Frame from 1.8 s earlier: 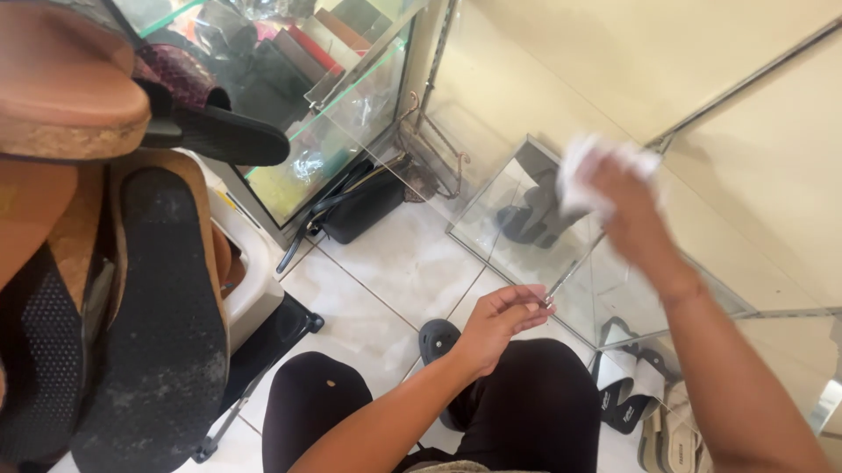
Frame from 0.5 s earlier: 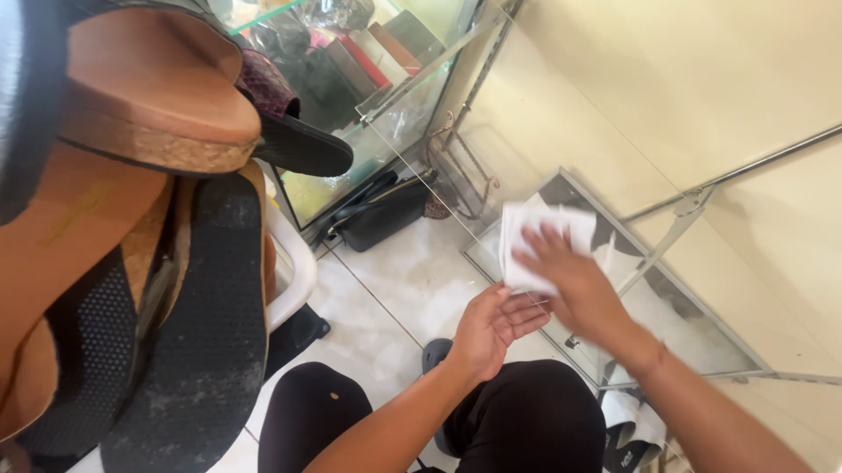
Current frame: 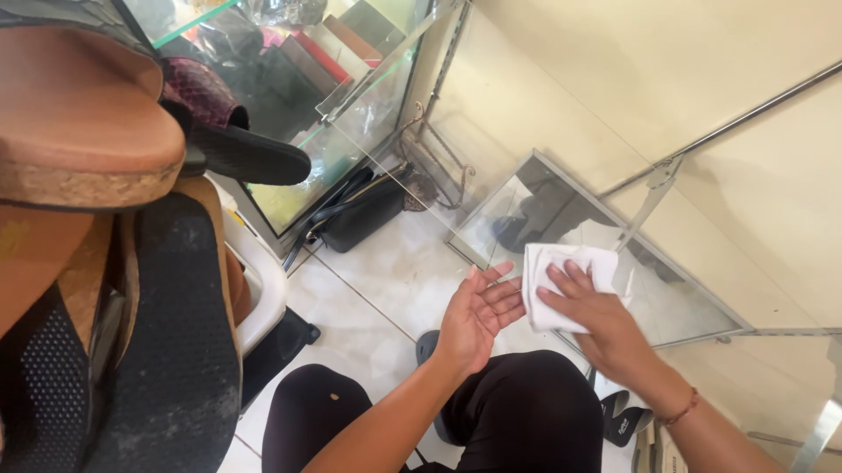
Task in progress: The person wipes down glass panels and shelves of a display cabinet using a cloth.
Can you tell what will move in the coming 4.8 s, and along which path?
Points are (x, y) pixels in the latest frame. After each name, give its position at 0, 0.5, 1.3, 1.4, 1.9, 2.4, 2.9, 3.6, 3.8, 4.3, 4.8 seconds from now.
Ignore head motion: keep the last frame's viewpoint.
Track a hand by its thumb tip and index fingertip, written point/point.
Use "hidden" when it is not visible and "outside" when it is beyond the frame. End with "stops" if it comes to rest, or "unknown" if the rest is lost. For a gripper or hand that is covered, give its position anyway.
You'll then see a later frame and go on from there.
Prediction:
white cleaning cloth: (568, 285) (573, 272) (512, 202) (468, 148) (524, 228) (453, 188) (518, 208) (655, 162) (583, 249) (549, 140) outside
left hand: (471, 269)/(511, 267) (468, 271)/(510, 264) (461, 268)/(514, 263) (463, 269)/(514, 264) (501, 277)/(502, 242) (498, 267)/(495, 246) (515, 268)/(494, 229) (523, 271)/(486, 227) (521, 271)/(485, 227) (519, 276)/(490, 226) (524, 271)/(494, 221)
right hand: (592, 311)/(559, 277) (585, 296)/(552, 261) (544, 233)/(485, 216) (504, 186)/(447, 167) (549, 255)/(497, 244) (495, 216)/(437, 204) (533, 241)/(505, 209) (632, 209)/(616, 173) (589, 262)/(561, 242) (562, 173)/(521, 147) (517, 38)/(480, 8)

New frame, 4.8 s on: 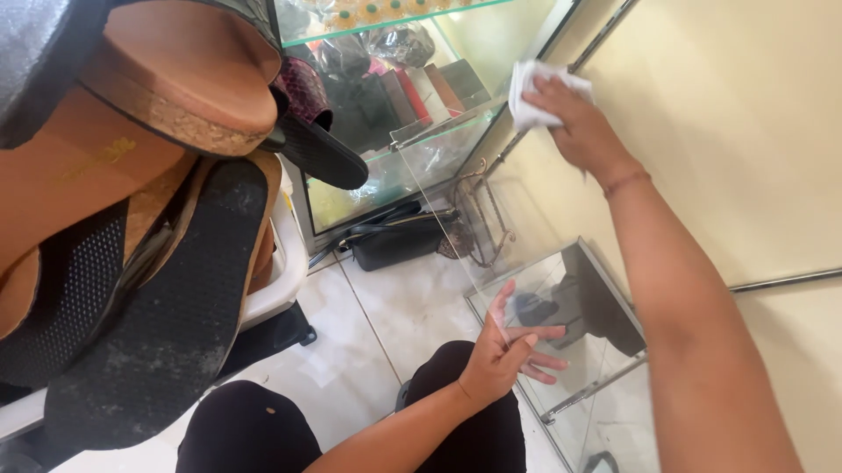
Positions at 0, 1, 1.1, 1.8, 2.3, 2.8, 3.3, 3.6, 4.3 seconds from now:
white cleaning cloth: (546, 95) (521, 104) (483, 171) (494, 129) (518, 88) (544, 81) (436, 144) (455, 200) (522, 114)
right hand: (552, 129)/(525, 100) (523, 140)/(491, 116) (502, 188)/(466, 170) (514, 160)/(477, 137) (511, 123)/(483, 95) (533, 111)/(507, 86) (452, 179)/(406, 158) (484, 225)/(430, 210) (526, 140)/(497, 116)

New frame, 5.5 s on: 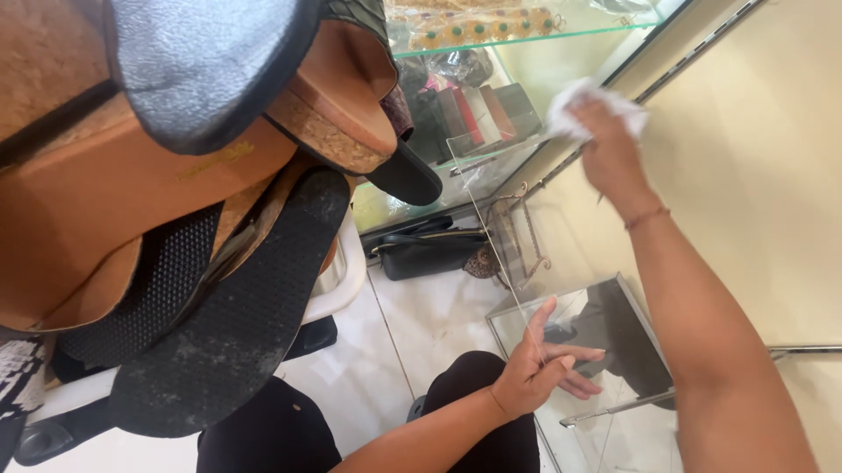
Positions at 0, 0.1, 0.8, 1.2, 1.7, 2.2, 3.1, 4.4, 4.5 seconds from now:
white cleaning cloth: (595, 112) (588, 121) (542, 298) (514, 233) (521, 259) (497, 219) (546, 262) (632, 389) (714, 362)
left hand: (563, 362)/(548, 301) (563, 363)/(549, 302) (563, 360)/(576, 343) (563, 351)/(553, 308) (555, 345)/(544, 299) (555, 346)/(545, 305) (553, 344)/(543, 312) (490, 258)/(492, 253) (492, 262)/(495, 257)
right hand: (584, 146)/(558, 117) (579, 151)/(554, 120) (545, 343)/(513, 302) (540, 273)/(494, 245) (545, 282)/(516, 250) (520, 233)/(489, 208) (562, 298)/(536, 260) (650, 413)/(630, 380) (699, 389)/(686, 354)

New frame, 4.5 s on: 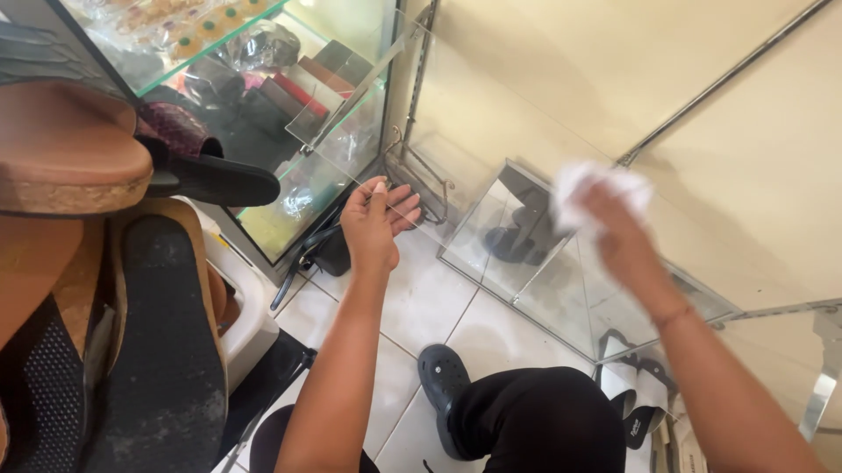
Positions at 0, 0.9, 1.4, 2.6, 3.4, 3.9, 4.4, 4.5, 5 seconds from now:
white cleaning cloth: (600, 197) (615, 177) (524, 157) (475, 314) (501, 235) (516, 214) (502, 226) (494, 248) (517, 205)
left hand: (380, 188)/(385, 183) (515, 298)/(529, 299) (496, 281)/(502, 279) (407, 291)/(455, 280) (473, 229)/(498, 214) (500, 221)/(505, 202) (480, 217)/(496, 209) (476, 240)/(491, 230) (498, 206)/(524, 196)
right hand: (597, 227)/(574, 200) (600, 215)/(585, 180) (532, 188)/(497, 161) (492, 306)/(480, 293) (562, 222)/(581, 192) stops

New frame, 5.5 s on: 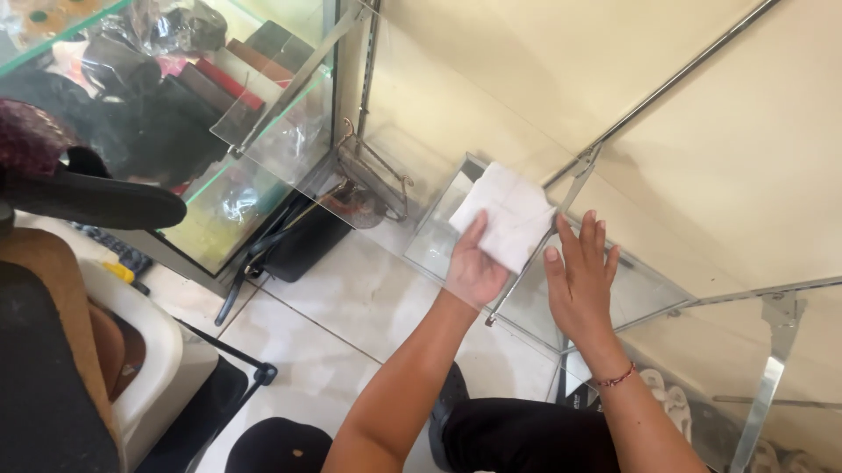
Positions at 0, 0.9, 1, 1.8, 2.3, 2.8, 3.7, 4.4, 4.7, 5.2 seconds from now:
white cleaning cloth: (504, 215) (537, 175) (542, 168) (457, 258) (467, 242) (521, 183) (486, 124) (511, 215) (429, 188) (410, 209)
left hand: (478, 214)/(509, 204) (513, 171)/(539, 161) (518, 167)/(541, 158) (417, 254)/(443, 232) (413, 228)/(454, 207) (473, 168)/(515, 151) (454, 128)/(491, 109) (454, 190)/(495, 172) (390, 192)/(430, 170) (362, 210)/(400, 183)
right hand: (550, 251)/(562, 216) (549, 251)/(571, 216) (549, 252)/(568, 217) (551, 254)/(571, 216) (544, 255)/(561, 218) (532, 258)/(558, 218) (529, 259)/(554, 217) (531, 257)/(558, 216) (532, 255)/(558, 215) (525, 250)/(555, 207)

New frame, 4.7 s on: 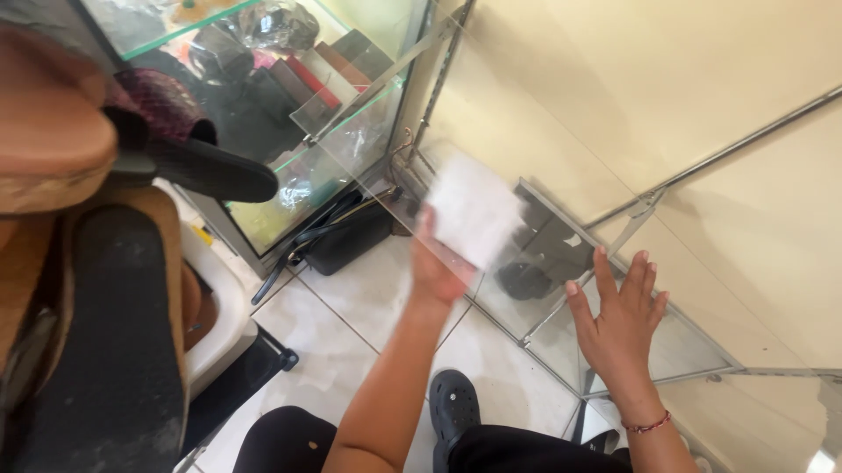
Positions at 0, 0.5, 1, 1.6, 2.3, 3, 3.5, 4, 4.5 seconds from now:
white cleaning cloth: (472, 210) (452, 227) (397, 154) (499, 183) (501, 109) (413, 94) (433, 91) (404, 115) (450, 70)
left hand: (435, 209)/(475, 193) (407, 223)/(445, 202) (356, 157)/(394, 134) (450, 157)/(491, 140) (459, 100)/(500, 83) (365, 91)/(401, 67) (386, 82)/(423, 58) (356, 113)/(389, 90) (402, 66)/(437, 43)
right hand: (568, 288)/(597, 252) (562, 282)/(595, 244) (520, 222)/(542, 175) (514, 217)/(535, 171) (508, 219)/(528, 173) (514, 218)/(534, 170) (516, 221)/(538, 173) stops

